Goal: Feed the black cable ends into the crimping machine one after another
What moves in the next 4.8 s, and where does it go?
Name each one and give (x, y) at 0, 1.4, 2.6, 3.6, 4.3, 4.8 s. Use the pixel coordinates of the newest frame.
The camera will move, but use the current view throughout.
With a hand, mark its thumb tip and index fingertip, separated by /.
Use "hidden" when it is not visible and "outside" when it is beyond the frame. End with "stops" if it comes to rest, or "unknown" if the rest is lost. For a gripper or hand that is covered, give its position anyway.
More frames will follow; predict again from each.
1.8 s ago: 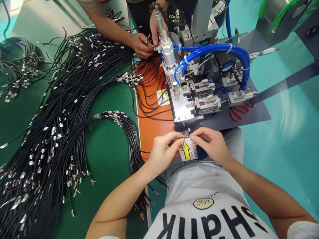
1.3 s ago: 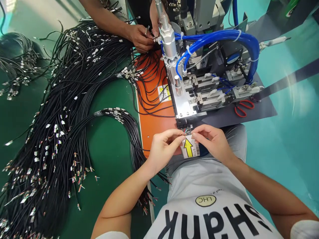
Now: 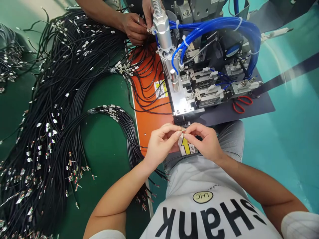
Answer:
left hand: (183, 132)/(184, 131) (183, 133)/(183, 131) (178, 131)/(179, 133) (181, 133)/(177, 133) (183, 132)/(181, 135) (185, 134)/(183, 137)

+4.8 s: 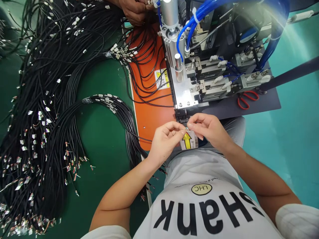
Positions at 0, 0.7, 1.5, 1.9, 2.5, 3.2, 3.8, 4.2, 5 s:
black cable with stripped wire ends: (145, 139) (145, 140) (147, 140) (146, 140) (148, 139) (149, 138) (148, 138) (148, 137) (150, 129)
left hand: (187, 130)/(185, 132) (190, 135)/(187, 136) (189, 135)/(188, 133) (191, 138)/(189, 134) (189, 130)/(186, 131) (189, 128)/(185, 130) (188, 128)/(185, 130) (189, 132)/(188, 132) (181, 121)/(188, 117)
right hand: (188, 126)/(189, 127) (190, 130)/(192, 134) (195, 131)/(196, 134) (195, 131)/(196, 134) (194, 129)/(193, 128) (189, 130)/(190, 130) (191, 128)/(189, 127) (193, 128)/(193, 132) (192, 114)/(195, 117)

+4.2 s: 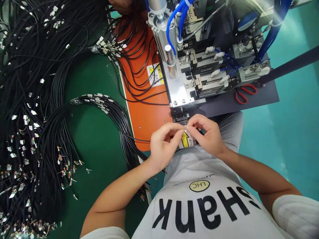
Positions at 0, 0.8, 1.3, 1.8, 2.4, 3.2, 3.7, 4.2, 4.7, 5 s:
left hand: (185, 133)/(184, 132) (177, 121)/(184, 116) (178, 122)/(185, 115) (180, 120)/(185, 115) (179, 120)/(185, 115) (178, 120)/(181, 115) (176, 121)/(180, 117) stops
right hand: (189, 129)/(189, 132) (188, 112)/(191, 115) (189, 112)/(192, 114) (190, 113)/(192, 115) (190, 113)/(192, 115) (191, 109)/(191, 112) (188, 112)/(188, 113) (190, 110)/(191, 113) (192, 115)/(191, 116) (192, 113)/(192, 114)

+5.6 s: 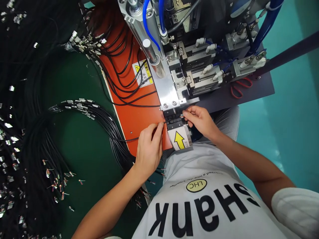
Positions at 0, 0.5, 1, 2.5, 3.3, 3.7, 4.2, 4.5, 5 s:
black cable with stripped wire ends: (131, 140) (131, 133) (136, 126) stops
black cable with stripped wire ends: hidden hidden hidden (108, 147) (117, 149) (120, 133) (122, 135) stops
left hand: (159, 137)/(163, 123) (155, 138)/(162, 125) (146, 170)/(146, 172) (121, 165)/(121, 169) (173, 137)/(166, 142) (175, 138)/(174, 137) (175, 136)/(178, 133) (174, 136)/(173, 125) (168, 129)/(170, 132)
right hand: (182, 111)/(185, 117) (191, 114)/(190, 119) (200, 121)/(199, 123) (157, 179)/(160, 183) (171, 148)/(170, 137) (180, 135)/(181, 138) (180, 133)/(183, 132) (178, 133)/(179, 133) (179, 135)/(179, 140)

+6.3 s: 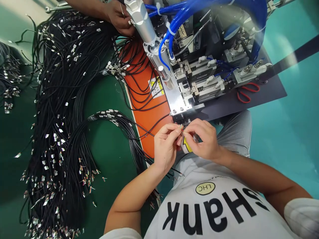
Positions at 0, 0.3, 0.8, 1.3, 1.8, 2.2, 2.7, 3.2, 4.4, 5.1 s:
left hand: (181, 129)/(180, 132) (182, 130)/(181, 131) (188, 131)/(186, 135) (189, 133)/(188, 135) (180, 126)/(184, 122) (179, 126)/(185, 121) (179, 127)/(186, 121) stops
right hand: (187, 133)/(186, 136) (188, 133)/(188, 135) (190, 130)/(189, 133) (191, 130)/(192, 133) (190, 118)/(192, 121) stops

